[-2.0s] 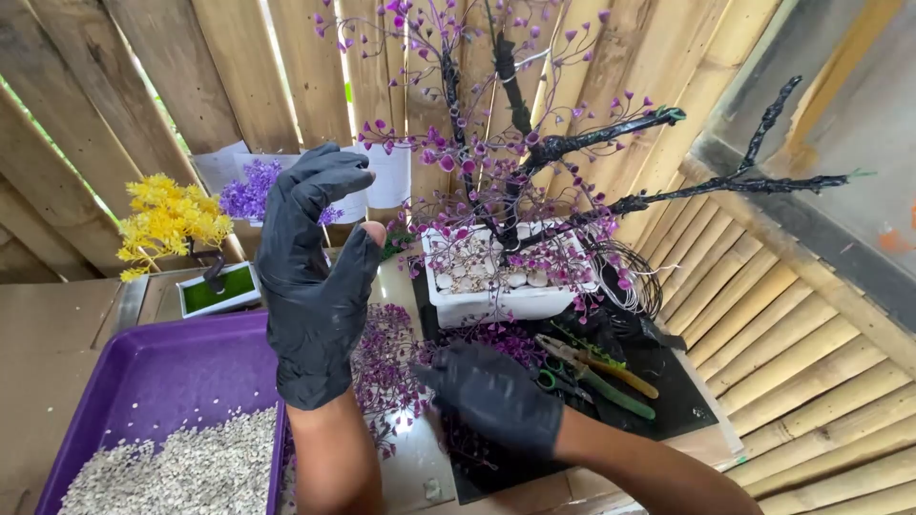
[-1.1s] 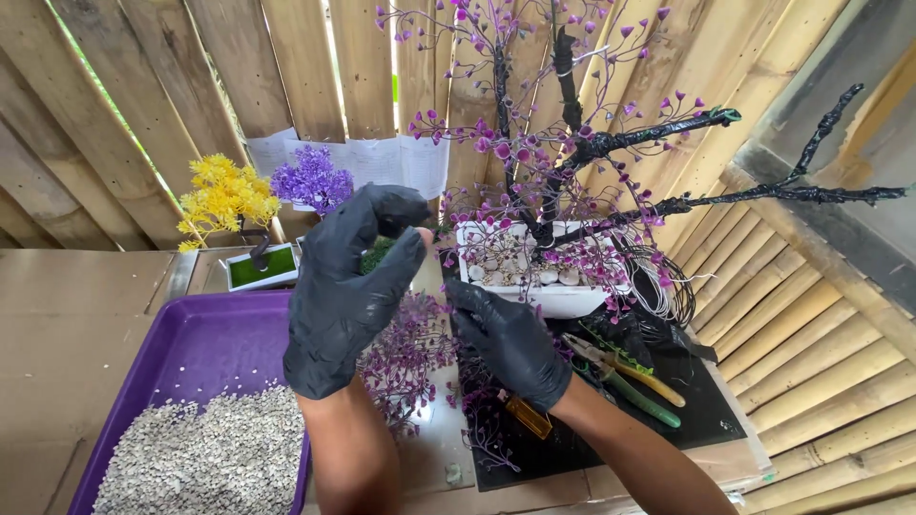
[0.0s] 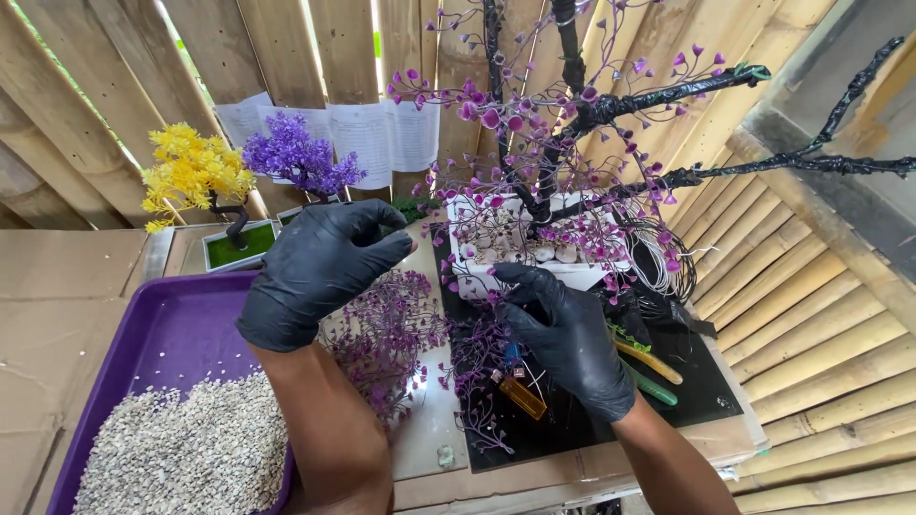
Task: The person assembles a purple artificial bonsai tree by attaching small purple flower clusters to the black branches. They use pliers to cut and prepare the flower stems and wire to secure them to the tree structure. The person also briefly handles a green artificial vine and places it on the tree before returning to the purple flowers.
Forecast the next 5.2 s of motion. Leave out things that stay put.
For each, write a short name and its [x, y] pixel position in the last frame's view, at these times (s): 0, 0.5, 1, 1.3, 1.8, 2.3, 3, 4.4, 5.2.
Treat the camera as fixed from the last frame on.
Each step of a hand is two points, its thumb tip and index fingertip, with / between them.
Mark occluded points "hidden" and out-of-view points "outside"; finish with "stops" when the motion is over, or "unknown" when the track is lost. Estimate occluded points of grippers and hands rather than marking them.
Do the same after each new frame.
purple flower sprig: [475, 280] [476, 279] [483, 255] [462, 276] [457, 295] [470, 304] [517, 301] outside outside
purple flower sprig: hidden [453, 247] [409, 206] [416, 210] [416, 202] [436, 242] [395, 229] [319, 148] [312, 148]
left hand: [412, 236]/[410, 229] [468, 244]/[470, 229] [405, 213]/[407, 224] [416, 219]/[419, 228] [422, 205]/[429, 215] [454, 236]/[458, 225] [411, 232]/[389, 255] [355, 176]/[320, 99] [348, 175]/[294, 82]
right hand: [501, 305]/[501, 269] [476, 277]/[483, 238] [498, 267]/[513, 235] [466, 292]/[468, 264] [434, 327]/[434, 281] [469, 302]/[460, 304] [500, 346]/[493, 328] outside outside

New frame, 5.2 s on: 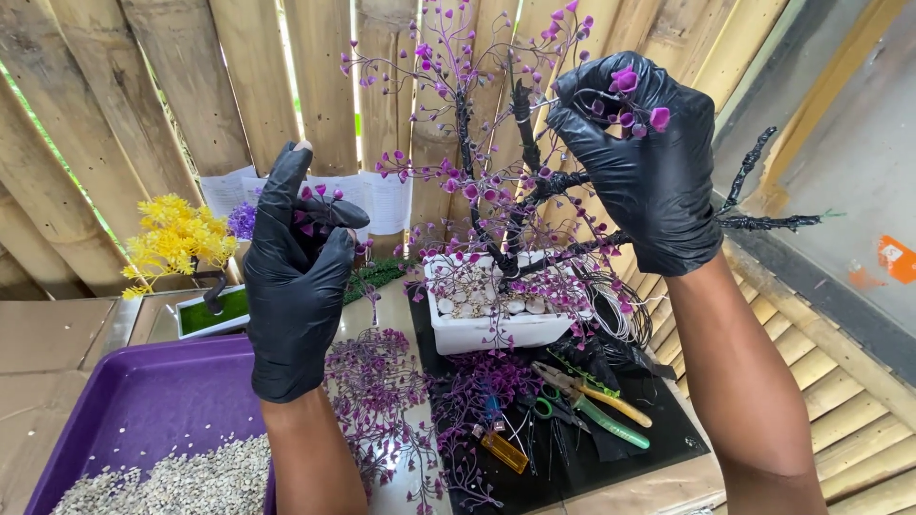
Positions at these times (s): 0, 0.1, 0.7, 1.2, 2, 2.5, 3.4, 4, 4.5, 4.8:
purple flower sprig: [620, 104] [617, 105] [587, 113] [577, 103] [575, 107] [626, 85] [657, 140] [659, 66] [648, 59] [648, 59]
purple flower sprig: [315, 210] [316, 210] [318, 212] [321, 212] [317, 213] [313, 213] [309, 212] [305, 213] [355, 238] [421, 261]
left hand: [344, 233]/[304, 159] [345, 233]/[305, 159] [343, 233]/[306, 158] [348, 233]/[310, 157] [343, 234]/[307, 157] [340, 235]/[300, 159] [337, 236]/[297, 158] [334, 234]/[288, 157] [381, 254]/[351, 181] [439, 276]/[433, 218]
right hand: [558, 98]/[564, 89] [558, 98]/[563, 88] [552, 109]/[543, 88] [535, 104]/[536, 88] [541, 110]/[534, 88] [560, 121]/[596, 51] [648, 130]/[639, 118] [726, 97]/[765, 30] [544, 353]/[539, 311] [468, 372]/[468, 337]

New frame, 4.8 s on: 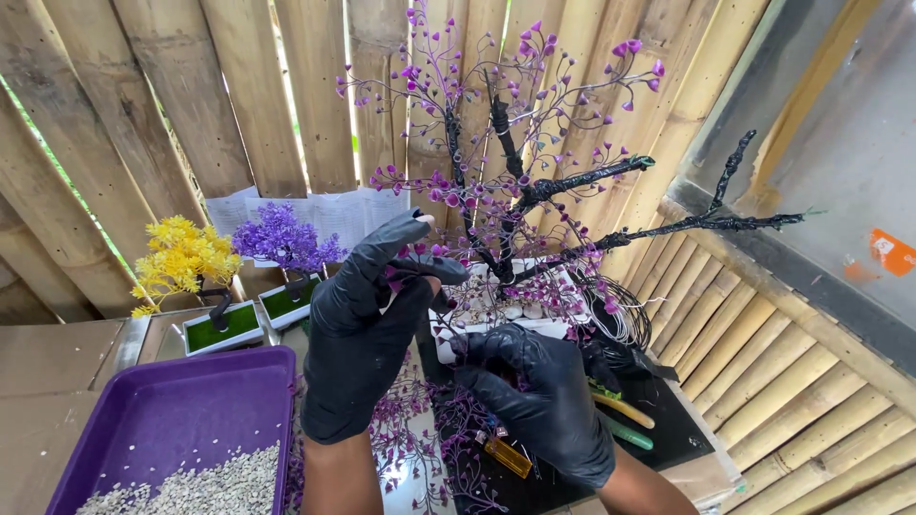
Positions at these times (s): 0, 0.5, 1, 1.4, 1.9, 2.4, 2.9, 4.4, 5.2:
purple flower sprig: [412, 266] [411, 285] [397, 285] [410, 310] [405, 337] [294, 224] [301, 223] [395, 157] [390, 164]
left hand: [430, 280]/[422, 225] [430, 290]/[391, 227] [420, 277]/[364, 222] [448, 344]/[437, 264] [454, 317]/[451, 305] [371, 253]/[351, 234] [371, 227]/[358, 217] [452, 144]/[445, 129] [445, 148]/[441, 136]
right hand: [463, 372]/[461, 338] [447, 377]/[440, 365] [465, 359]/[444, 354] [473, 344]/[467, 350] [455, 319]/[458, 325] [496, 271]/[491, 255] [568, 220]/[548, 183] [565, 209]/[546, 167] [544, 207]/[534, 181]

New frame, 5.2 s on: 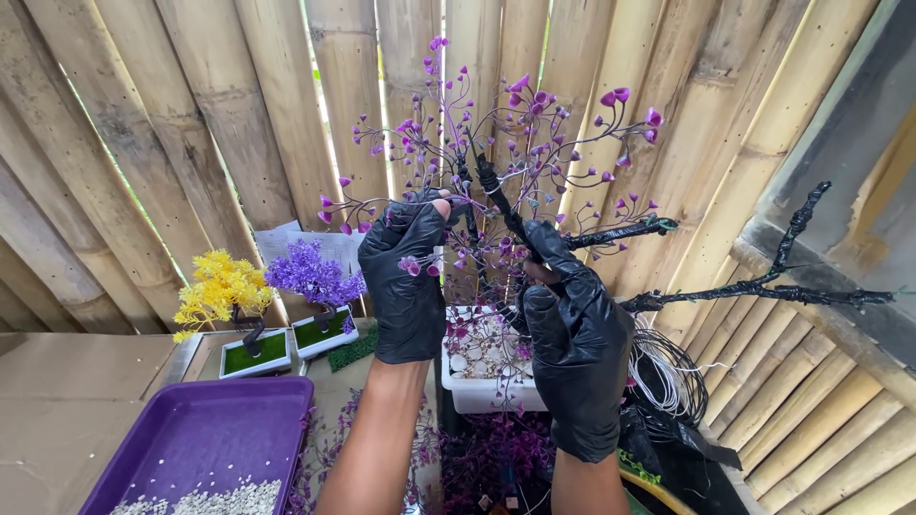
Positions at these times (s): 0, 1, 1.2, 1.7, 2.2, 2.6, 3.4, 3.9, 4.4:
purple flower sprig: [384, 225] [406, 243] [417, 251] [423, 268] [437, 271] [440, 271] [399, 258] [405, 275] [384, 257]
left hand: [442, 209]/[440, 195] [462, 215]/[453, 204] [472, 215]/[459, 208] [474, 221]/[462, 224] [477, 226]/[472, 228] [477, 225]/[475, 225] [410, 247]/[399, 224] [401, 288]/[396, 242] [371, 253]/[369, 216]
right hand: [538, 285]/[533, 251] [525, 287]/[535, 243] [519, 290]/[535, 242] [513, 289]/[529, 243] [509, 295]/[529, 247] [498, 300]/[526, 246] [505, 300]/[527, 245] [492, 304]/[505, 251] [454, 338]/[478, 252]

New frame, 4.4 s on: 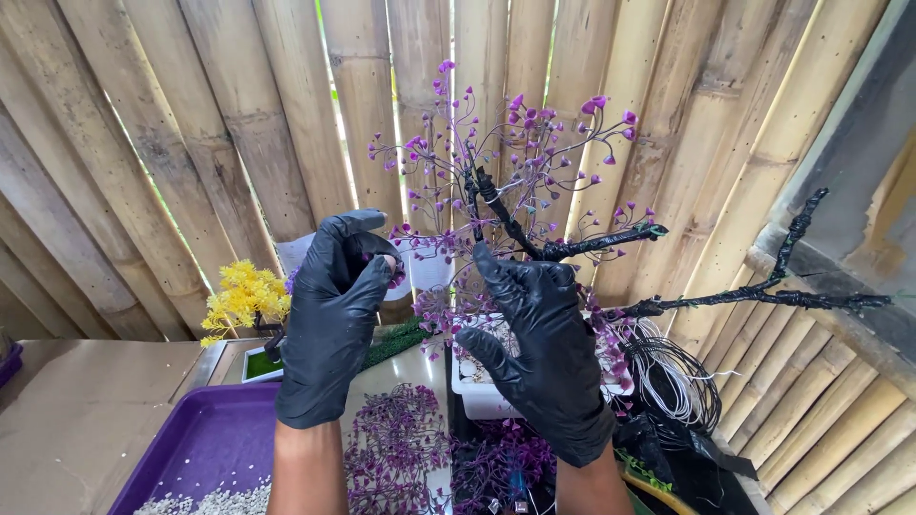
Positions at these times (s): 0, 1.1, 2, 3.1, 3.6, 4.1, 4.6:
purple flower sprig: [398, 257] [423, 224] [442, 267] [450, 275] [466, 237] [433, 258] [432, 242]
left hand: [386, 254]/[384, 220] [423, 209]/[392, 151] [455, 236]/[477, 224] [470, 235]/[497, 231] [469, 225]/[481, 212] [487, 217]/[487, 221] [487, 215]/[492, 216]
right hand: [461, 331]/[484, 252] [464, 322]/[483, 253] [460, 326]/[474, 257] [454, 328]/[461, 264] [452, 330]/[469, 253] [475, 318]/[501, 246] [476, 316]/[507, 240]

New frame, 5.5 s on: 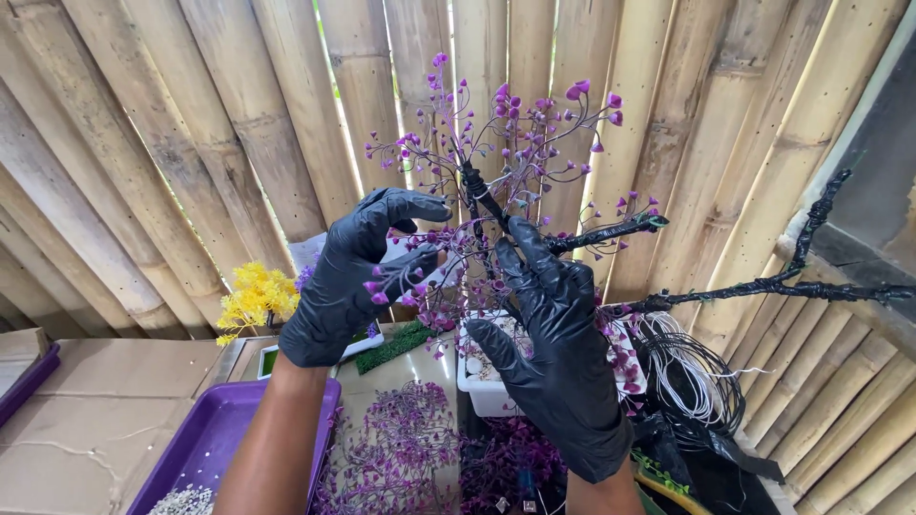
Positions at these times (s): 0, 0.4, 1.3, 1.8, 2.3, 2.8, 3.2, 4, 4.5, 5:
purple flower sprig: [408, 272] [416, 288] stops
purple flower sprig: hidden hidden hidden outside outside [443, 512] outside [621, 504] [700, 453] outside
left hand: [438, 257]/[442, 215] [317, 284]/[290, 208] outside outside outside outside/[392, 511] outside outside/[501, 511] [521, 443]/[549, 431] [305, 396]/[345, 386]
right hand: [474, 321]/[496, 244] [482, 340]/[496, 276] [453, 447]/[459, 451] outside [440, 506]/[421, 509] [431, 488]/[419, 493] outside/[453, 489] [551, 505]/[544, 482] [570, 447]/[570, 428] [712, 374]/[752, 369]

